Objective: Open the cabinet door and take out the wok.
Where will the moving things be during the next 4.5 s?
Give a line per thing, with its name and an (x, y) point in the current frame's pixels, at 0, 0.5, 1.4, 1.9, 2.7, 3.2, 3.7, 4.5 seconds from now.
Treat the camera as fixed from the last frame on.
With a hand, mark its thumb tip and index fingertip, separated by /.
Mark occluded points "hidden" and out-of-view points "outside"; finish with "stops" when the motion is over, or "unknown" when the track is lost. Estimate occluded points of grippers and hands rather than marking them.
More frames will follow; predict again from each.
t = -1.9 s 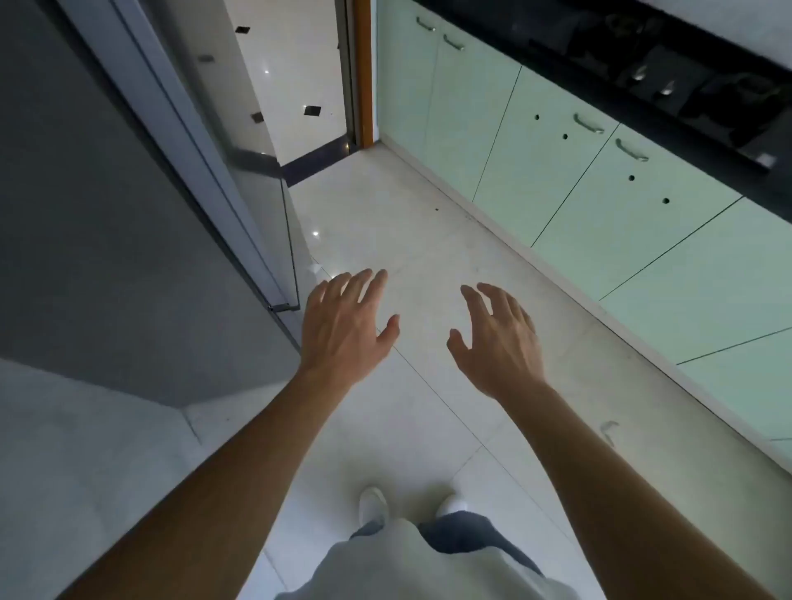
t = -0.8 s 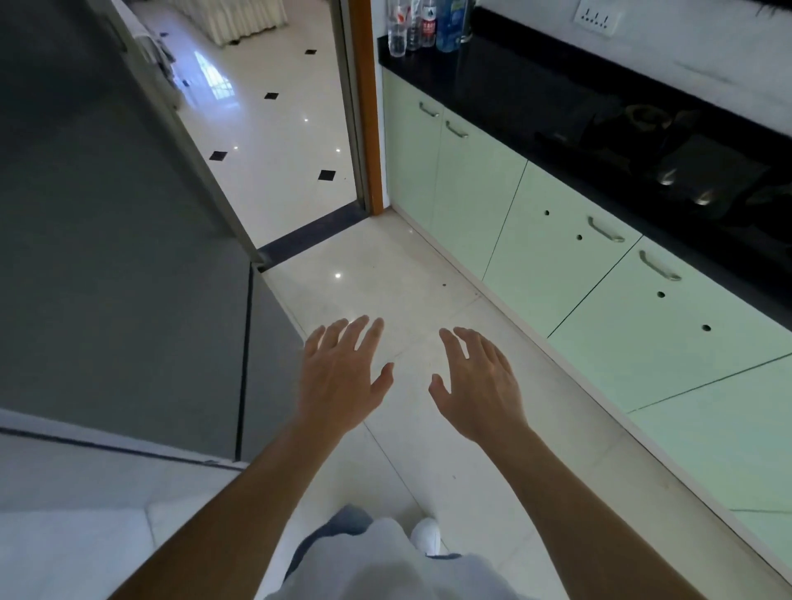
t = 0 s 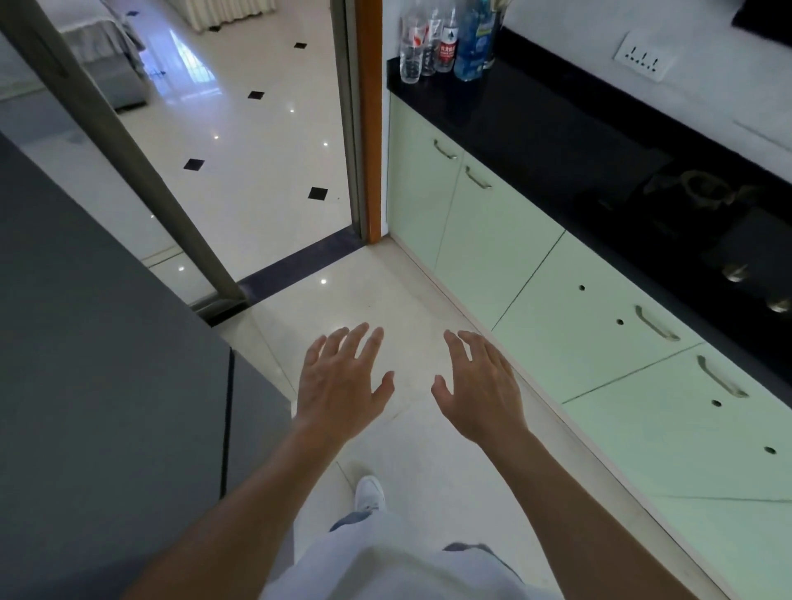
pale green cabinet door: (421, 186) (421, 186) (421, 186) (421, 186) (421, 186) (415, 176) (379, 157) (372, 146)
pale green cabinet door: (493, 241) (493, 241) (493, 241) (493, 241) (493, 241) (493, 240) (481, 249) (485, 266)
left hand: (392, 375)/(374, 334) (377, 271)/(365, 245) (411, 134)/(405, 120) (418, 117)/(422, 110) (433, 156)/(449, 144) (405, 164)/(423, 150) (355, 166)/(369, 148) (369, 182)/(381, 167)
right hand: (439, 381)/(453, 339) (417, 282)/(430, 254) (442, 154)/(453, 142) (453, 138)/(472, 133) (450, 171)/(472, 171) (434, 185)/(453, 185) (417, 207)/(434, 223) (416, 235)/(445, 231)

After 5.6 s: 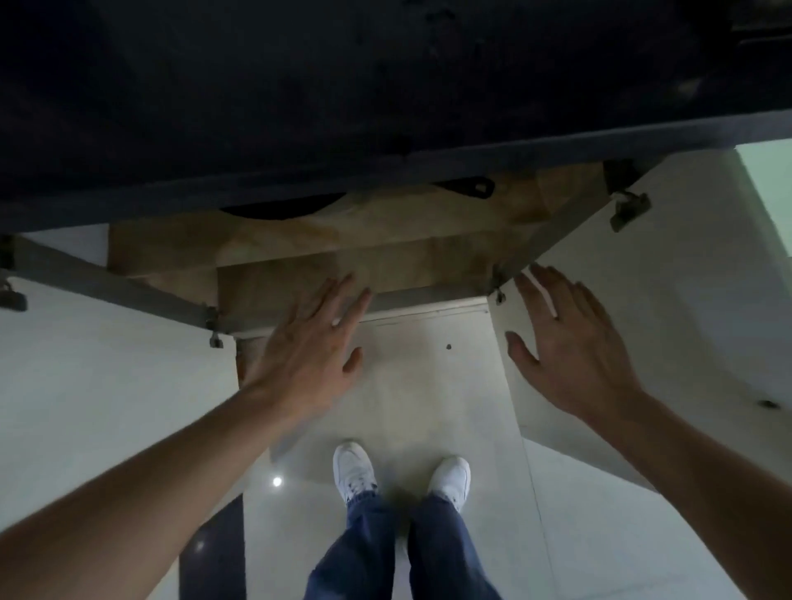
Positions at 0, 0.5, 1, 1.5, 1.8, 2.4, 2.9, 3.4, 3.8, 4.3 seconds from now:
black wok with long handle: (285, 204) (285, 204) (307, 190) (348, 204) (348, 209) (351, 214) (373, 250) (388, 398) (480, 587) hidden
left hand: (363, 350)/(365, 289) (421, 231)/(427, 166) (427, 253)/(417, 205) (410, 264)/(416, 275) (422, 264)/(426, 261) (410, 275)/(417, 269) (424, 373)/(432, 366) outside outside unknown
right hand: (514, 330)/(529, 278) (462, 227)/(471, 180) (439, 239)/(454, 228) (437, 327)/(448, 324) (417, 319)/(430, 327) (398, 291)/(403, 326) (404, 396)/(408, 436) outside outside unknown

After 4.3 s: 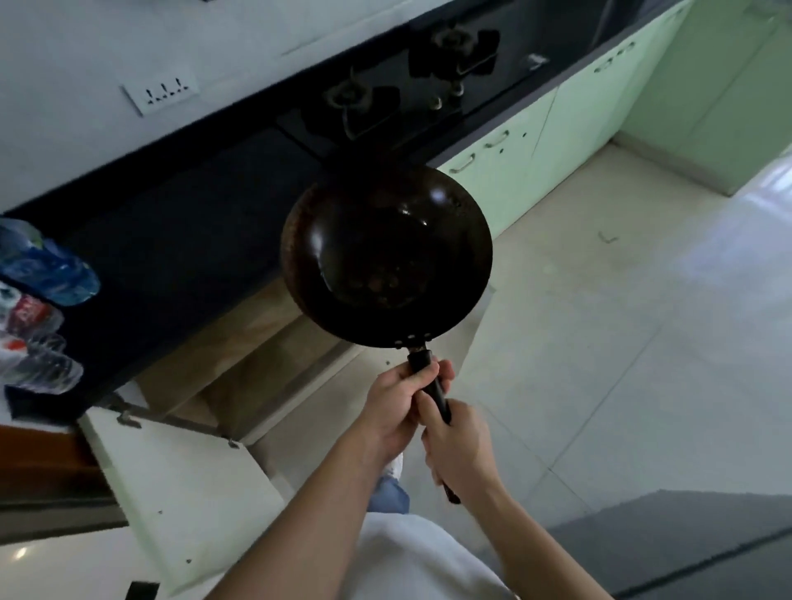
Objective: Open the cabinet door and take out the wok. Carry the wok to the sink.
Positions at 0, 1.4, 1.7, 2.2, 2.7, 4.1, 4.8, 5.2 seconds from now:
black wok with long handle: (387, 254) (781, 100) outside outside outside outside outside outside
left hand: (437, 371)/(444, 365) (737, 217)/(737, 231) (776, 197)/(777, 208) (785, 135)/(786, 145) (791, 83)/(790, 94) outside outside outside
right hand: (417, 396)/(424, 435) (717, 222)/(697, 244) (756, 200)/(748, 214) (769, 135)/(756, 154) (775, 83)/(763, 99) outside outside outside

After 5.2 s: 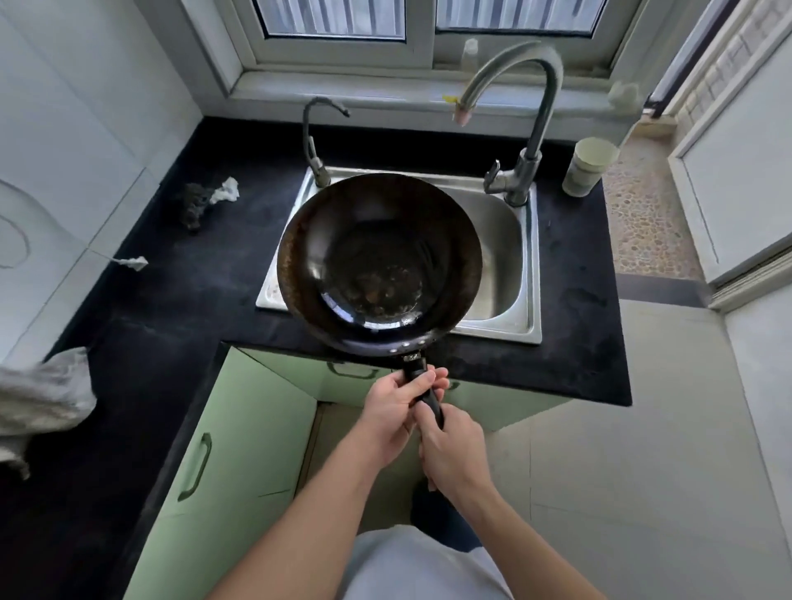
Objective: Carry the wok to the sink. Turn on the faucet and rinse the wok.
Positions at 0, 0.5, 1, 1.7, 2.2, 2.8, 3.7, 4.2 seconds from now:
black wok with long handle: (379, 265) (388, 224) (384, 224) (390, 224) (390, 222) (400, 221) stops
left hand: (432, 378)/(439, 376) (439, 319)/(447, 318) (414, 317)/(421, 319) (394, 316)/(407, 332) (397, 314)/(402, 325) stops
right hand: (419, 406)/(418, 438) (428, 340)/(429, 365) (401, 337)/(392, 352) (385, 330)/(372, 341) (411, 324)/(410, 346) (497, 198)/(499, 166) (484, 192)/(490, 164) (480, 192)/(488, 163)

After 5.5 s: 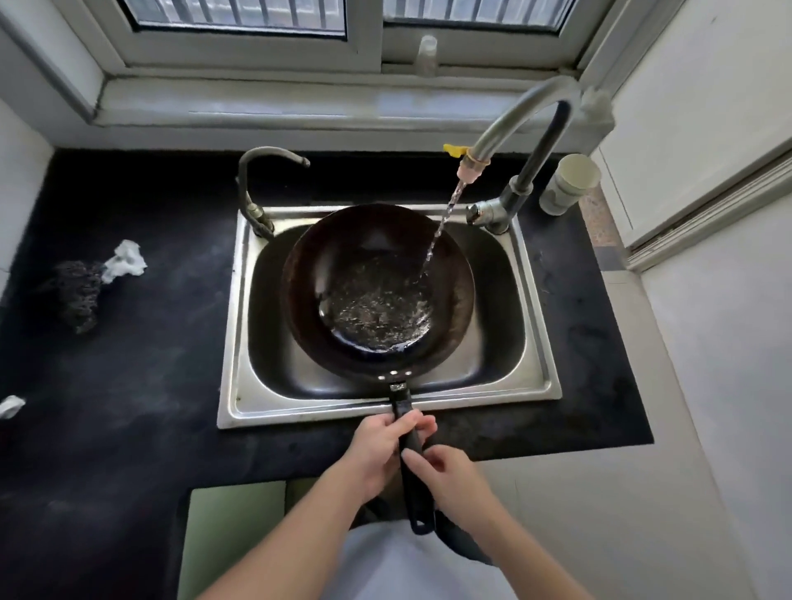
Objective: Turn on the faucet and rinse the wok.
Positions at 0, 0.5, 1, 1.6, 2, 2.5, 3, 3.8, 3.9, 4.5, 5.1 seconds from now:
black wok with long handle: (377, 293) (381, 300) (358, 289) (393, 289) (362, 297) (381, 288) (378, 318) (385, 317) (397, 319) (369, 301) (399, 292)
left hand: (419, 416)/(431, 424) (418, 417)/(434, 424) (420, 410)/(433, 412) (454, 405)/(459, 402) (436, 407)/(444, 410) (454, 401)/(459, 404) (455, 429)/(461, 437) (455, 430)/(459, 434) (463, 432)/(467, 437) (441, 411)/(447, 415) (464, 399)/(470, 407)
right hand: (402, 456)/(410, 480) (401, 440)/(398, 465) (403, 438)/(407, 466) (435, 432)/(439, 459) (423, 439)/(428, 464) (437, 430)/(437, 443) (440, 458)/(440, 467) (441, 456)/(442, 451) (447, 459)/(445, 473) (427, 439)/(430, 438) (453, 427)/(455, 417)

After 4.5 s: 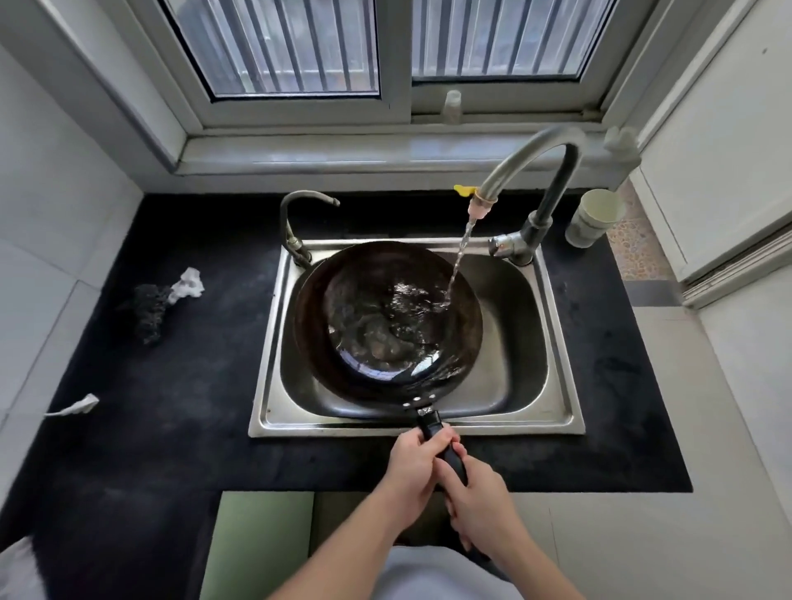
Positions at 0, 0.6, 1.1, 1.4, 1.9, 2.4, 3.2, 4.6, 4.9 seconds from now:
black wok with long handle: (387, 325) (415, 318) (409, 337) (404, 316) (397, 323) (378, 326) (373, 326) (358, 336) (360, 331)
left hand: (451, 435)/(458, 440) (475, 425)/(481, 433) (473, 445)/(479, 453) (465, 426)/(471, 431) (463, 436)/(468, 440) (456, 428)/(453, 420) (446, 439)/(444, 432) (430, 452)/(423, 452) (434, 447)/(427, 453)
right hand: (437, 462)/(443, 463) (463, 452)/(468, 443) (457, 472)/(461, 472) (449, 453)/(454, 470) (446, 462)/(454, 483) (434, 476)/(444, 479) (428, 465)/(440, 459) (415, 477)/(419, 502) (419, 477)/(425, 501)

